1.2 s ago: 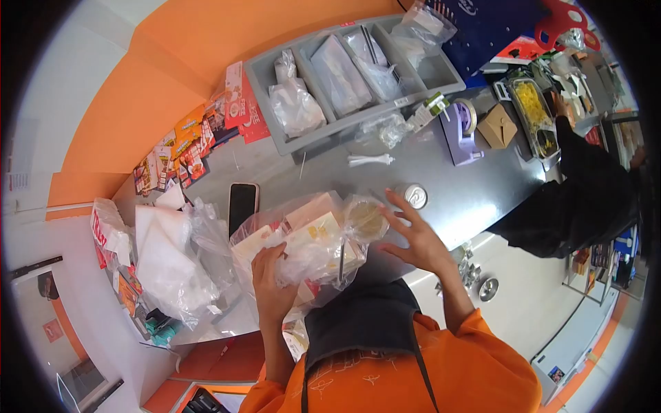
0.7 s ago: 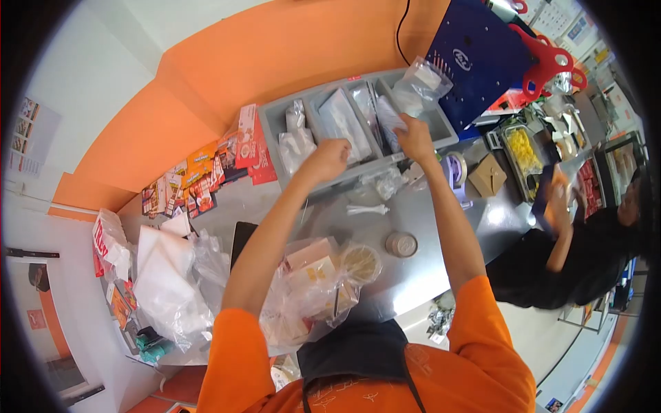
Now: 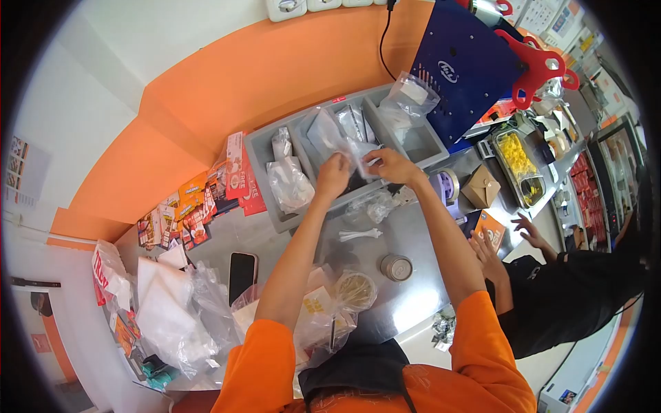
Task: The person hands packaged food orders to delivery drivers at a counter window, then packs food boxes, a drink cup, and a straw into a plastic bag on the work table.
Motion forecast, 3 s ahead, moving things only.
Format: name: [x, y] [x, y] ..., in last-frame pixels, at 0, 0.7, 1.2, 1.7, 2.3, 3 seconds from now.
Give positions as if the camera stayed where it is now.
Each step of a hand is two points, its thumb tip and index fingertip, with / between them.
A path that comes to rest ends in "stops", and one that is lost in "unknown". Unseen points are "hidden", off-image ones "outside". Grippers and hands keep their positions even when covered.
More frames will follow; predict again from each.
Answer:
blue-printed packet of plastic bags: [357, 156] [363, 119] [391, 107] [393, 109] [358, 147] [354, 150]
left hand: [349, 159]/[348, 163] [311, 119]/[309, 140] [361, 117]/[367, 112] [353, 115]/[350, 105] [346, 132]/[363, 131] [363, 147]/[331, 124]
right hand: [367, 170]/[366, 163] [374, 132]/[374, 117] [411, 105]/[404, 92] [410, 108]/[404, 100] [364, 157]/[363, 148] [444, 162]/[449, 159]

